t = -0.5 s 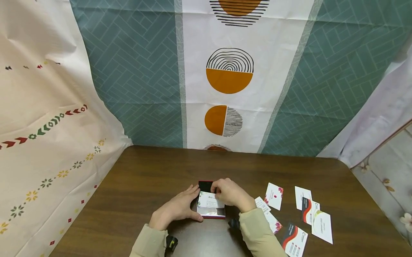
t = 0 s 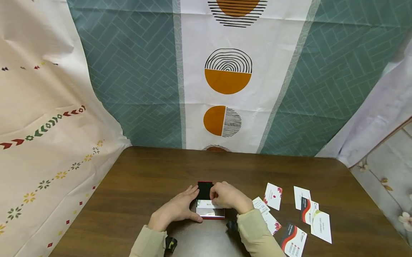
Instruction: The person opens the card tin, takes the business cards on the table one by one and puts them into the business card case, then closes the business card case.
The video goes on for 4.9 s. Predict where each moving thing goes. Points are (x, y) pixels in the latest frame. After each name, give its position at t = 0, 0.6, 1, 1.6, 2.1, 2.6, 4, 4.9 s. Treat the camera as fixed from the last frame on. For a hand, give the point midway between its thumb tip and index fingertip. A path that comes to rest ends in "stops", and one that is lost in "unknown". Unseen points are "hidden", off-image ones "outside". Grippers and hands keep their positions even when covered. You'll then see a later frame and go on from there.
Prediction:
white business card with pink flowers: (273, 196) (273, 196) (273, 196) (272, 194) (272, 194) (271, 192) (261, 185) (233, 183)
right hand: (212, 203) (210, 200) (238, 182) (275, 191) (273, 193) (273, 192) (266, 184) (237, 182)

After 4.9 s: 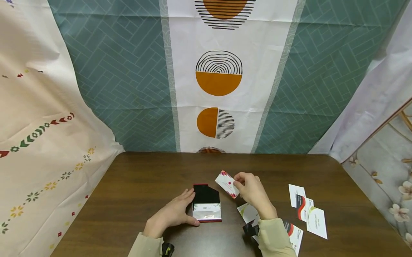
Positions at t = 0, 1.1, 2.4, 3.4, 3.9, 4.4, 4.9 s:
white business card with pink flowers: (228, 184) (207, 198) (205, 209) stops
right hand: (232, 183) (212, 193) (210, 206) (218, 196) (260, 181) (297, 185) (294, 192)

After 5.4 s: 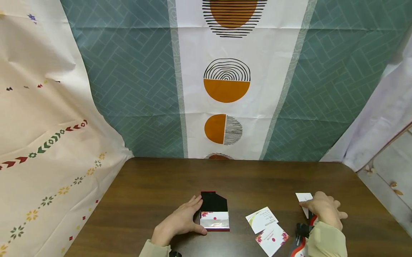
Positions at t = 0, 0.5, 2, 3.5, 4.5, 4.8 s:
white business card with yellow-green swoosh: (305, 201) (301, 200) (269, 178) (220, 198) (215, 211) (214, 214)
right hand: (305, 204) (308, 196) (274, 175) (222, 192) (217, 203) (216, 207)

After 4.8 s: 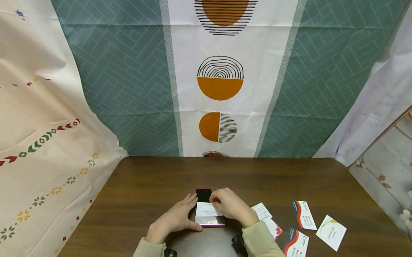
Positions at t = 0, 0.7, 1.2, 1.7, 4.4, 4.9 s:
business card with red and dark gray wave: (305, 215) (305, 215) (305, 215) (305, 215) (302, 200) (282, 184)
right hand: (211, 204) (211, 211) (211, 211) (219, 205) (307, 200) (288, 187)

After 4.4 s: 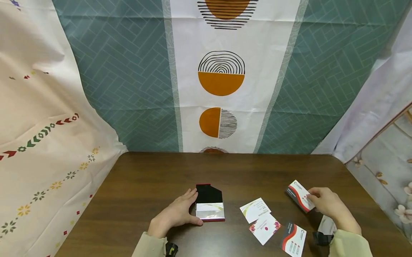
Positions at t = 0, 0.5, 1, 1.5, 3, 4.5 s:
business card with red and dark gray wave: (301, 196) (282, 181) (257, 181) (244, 184) (215, 188) (211, 201)
right hand: (305, 196) (288, 183) (263, 180) (247, 183) (219, 183) (213, 195)

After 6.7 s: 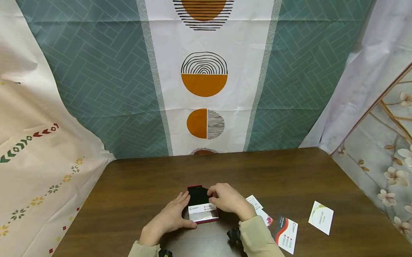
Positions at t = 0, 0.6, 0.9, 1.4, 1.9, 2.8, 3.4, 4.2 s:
white business card with yellow-green curve and text lines: (253, 203) (253, 203) (253, 203) (239, 206) (238, 201) (223, 186) (214, 183) (211, 184)
right hand: (207, 199) (242, 201) (249, 206) (250, 209) (251, 201) (234, 187) (221, 179) (211, 176)

